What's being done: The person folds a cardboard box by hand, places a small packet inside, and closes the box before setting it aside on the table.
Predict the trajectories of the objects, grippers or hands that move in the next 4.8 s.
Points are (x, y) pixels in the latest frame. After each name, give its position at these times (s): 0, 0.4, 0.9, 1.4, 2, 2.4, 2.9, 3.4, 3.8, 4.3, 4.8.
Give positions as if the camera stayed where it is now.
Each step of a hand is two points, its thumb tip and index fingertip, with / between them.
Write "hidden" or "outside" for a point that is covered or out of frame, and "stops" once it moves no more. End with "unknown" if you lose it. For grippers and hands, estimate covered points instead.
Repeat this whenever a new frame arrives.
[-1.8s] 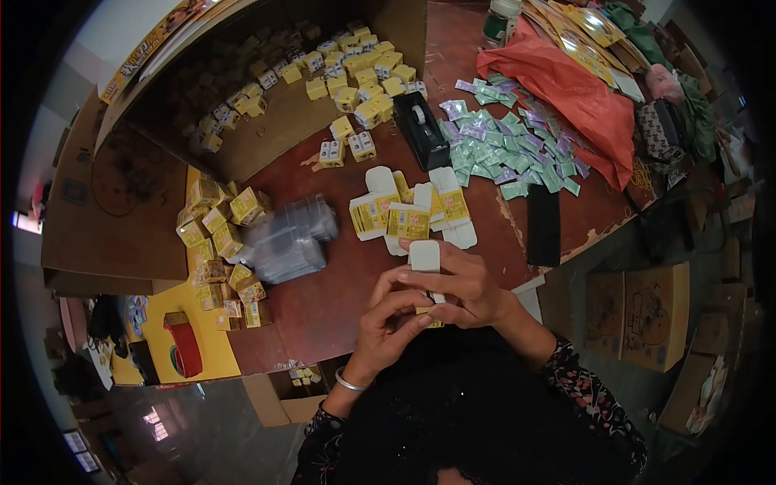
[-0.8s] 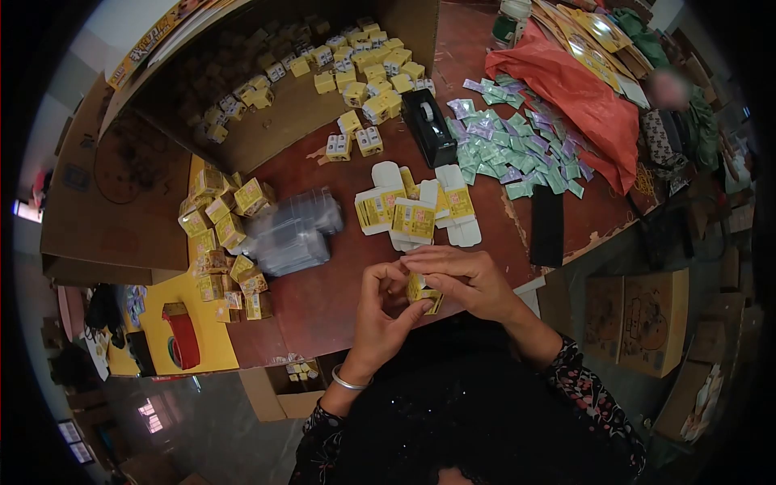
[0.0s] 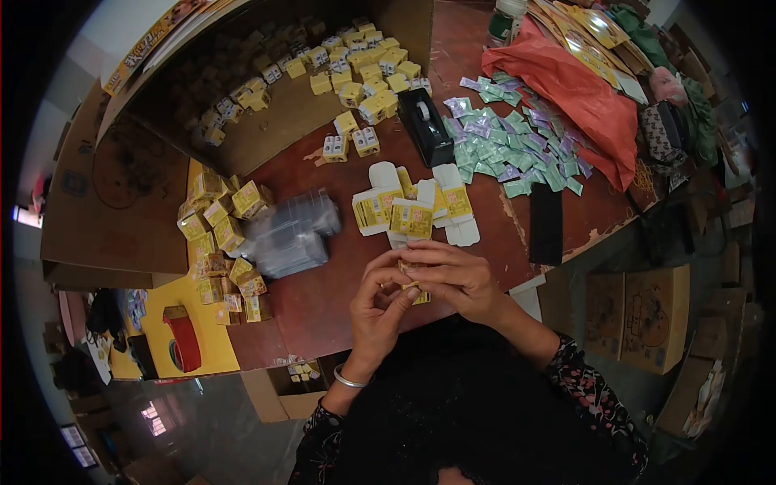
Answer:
small yellow cardboard box: (415, 286) (203, 246) (339, 258) (366, 272) (383, 284) (391, 295) (388, 297) (186, 244) (199, 245) stops
small yellow cardboard box: (411, 218) (411, 218) (411, 218) (411, 218) (411, 218) (411, 218) (411, 218) (411, 218) (405, 221) (398, 268) (413, 285)
left hand: (416, 292)/(411, 278) (213, 249)/(202, 244) (344, 276)/(323, 242) (376, 293)/(370, 270) (366, 299)/(365, 284) (376, 304)/(379, 294) (393, 306)/(396, 300) (199, 240)/(178, 223) (395, 261)/(391, 248) (389, 288)/(391, 258) (413, 302)/(404, 266)
right hand: (423, 287)/(407, 271) (470, 221)/(464, 201) (402, 268)/(393, 231) (383, 287)/(380, 261) (401, 282)/(393, 251) (408, 296)/(392, 279) (399, 309)/(380, 272) (450, 227)/(444, 217) (419, 246)/(411, 192) (416, 298)/(411, 242) (426, 308)/(407, 245)

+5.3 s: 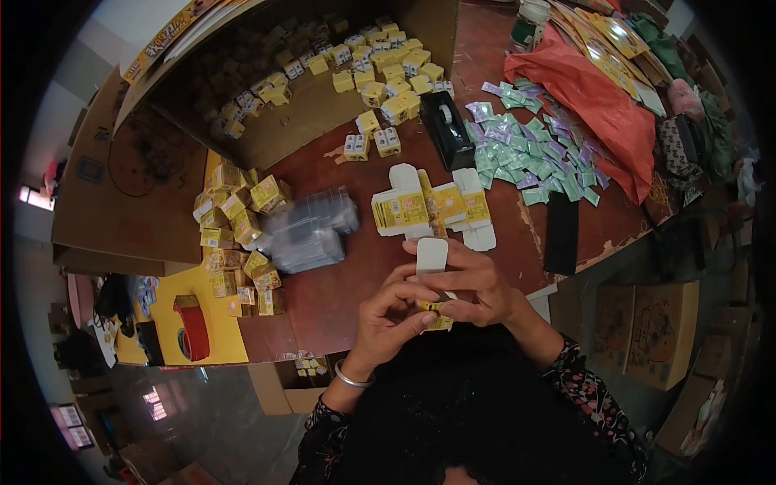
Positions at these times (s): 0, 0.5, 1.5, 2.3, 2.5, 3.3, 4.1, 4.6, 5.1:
small yellow cardboard box: (435, 303) (436, 303) (444, 302) (433, 295) (433, 296) (427, 295) (432, 295) (434, 295) (450, 288)
left hand: (433, 317)/(437, 294) (425, 309)/(419, 283) (431, 324)/(425, 283) (429, 314)/(425, 291) (427, 318)/(425, 295) (427, 310)/(415, 286) (428, 308)/(427, 282) (427, 304)/(427, 281) (448, 310)/(435, 263)
right hand: (442, 317)/(417, 277) (456, 295)/(435, 259) (442, 265)/(431, 250) (435, 311)/(432, 275) (438, 310)/(430, 282) (434, 306)/(440, 288) (436, 288)/(445, 283) (439, 296)/(448, 287) (452, 301)/(445, 278)

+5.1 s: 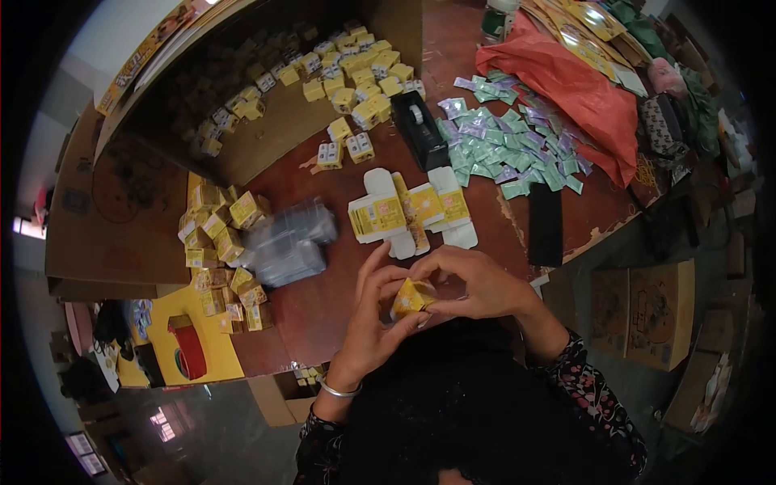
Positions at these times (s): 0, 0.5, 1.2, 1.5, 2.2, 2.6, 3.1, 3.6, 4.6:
small yellow cardboard box: (412, 299) (388, 270) (409, 272) (401, 280) (422, 304) (418, 302) (413, 302) (414, 303) (189, 240)
small green packet: hidden hidden (456, 239) (404, 278) hidden hidden hidden hidden hidden
left hand: (428, 315)/(410, 269) (398, 284)/(371, 245) (418, 296)/(396, 256) (408, 293)/(389, 257) (419, 317)/(420, 298) (415, 310)/(386, 293) (420, 312)/(390, 288) (417, 308)/(397, 284) (214, 242)/(205, 236)
right hand: (431, 305)/(421, 283) (449, 254)/(451, 228) (456, 241)/(462, 239) (419, 277)/(422, 269) (419, 323)/(402, 273) (414, 310)/(399, 283) (416, 300)/(400, 281) (416, 299)/(398, 282) (466, 237)/(463, 216)

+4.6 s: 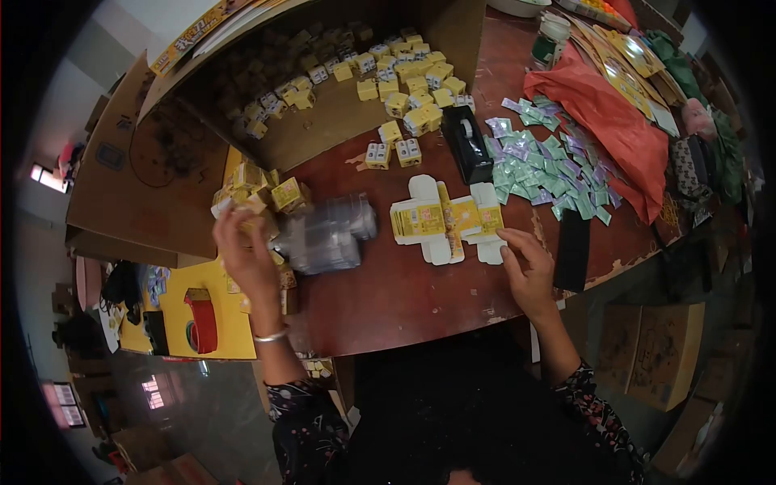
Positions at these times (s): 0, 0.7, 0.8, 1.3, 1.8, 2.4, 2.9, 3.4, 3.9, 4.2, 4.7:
small yellow cardboard box: (418, 221) (418, 221) (418, 221) (418, 221) (431, 222) (509, 259) (493, 296) (478, 302) (460, 304) (455, 294) (452, 301)
left hand: (257, 220)/(249, 212) (449, 284)/(447, 275) (445, 284)/(443, 276) (427, 270)/(419, 250) (431, 278)/(423, 254) (469, 267)/(458, 238) (479, 291)/(465, 256) (460, 327)/(445, 267) (431, 328)/(441, 267) (449, 325)/(431, 272) (444, 318)/(429, 299)
right hand: (503, 251)/(502, 231) (462, 224)/(475, 205) (462, 226)/(474, 211) (486, 236)/(507, 223) (486, 240)/(499, 205) (531, 253)/(536, 249) (502, 281)/(503, 265) (475, 318)/(481, 299) (465, 307)/(459, 297) (450, 333)/(440, 263) (448, 313)/(436, 288)

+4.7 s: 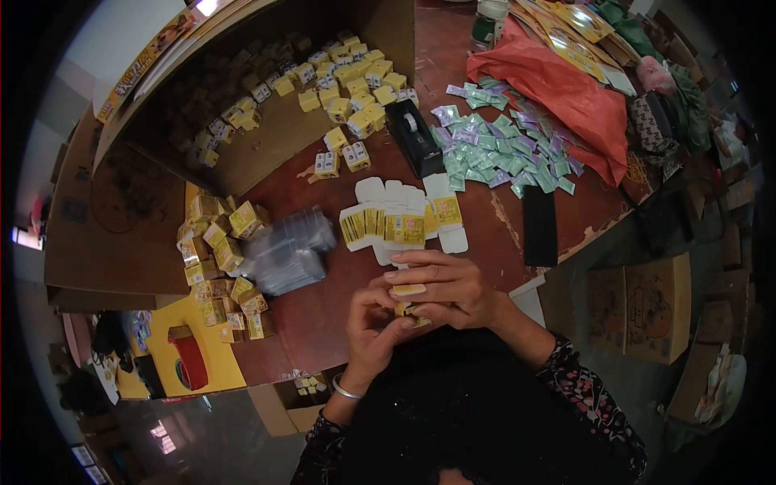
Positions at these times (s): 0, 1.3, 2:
small yellow cardboard box: (410, 303) (409, 304) (397, 268)
left hand: (411, 319)/(392, 303) (410, 314)/(402, 294) (409, 290)/(382, 248)
right hand: (414, 314)/(396, 291) (417, 308)/(418, 298) (418, 293)/(429, 272)

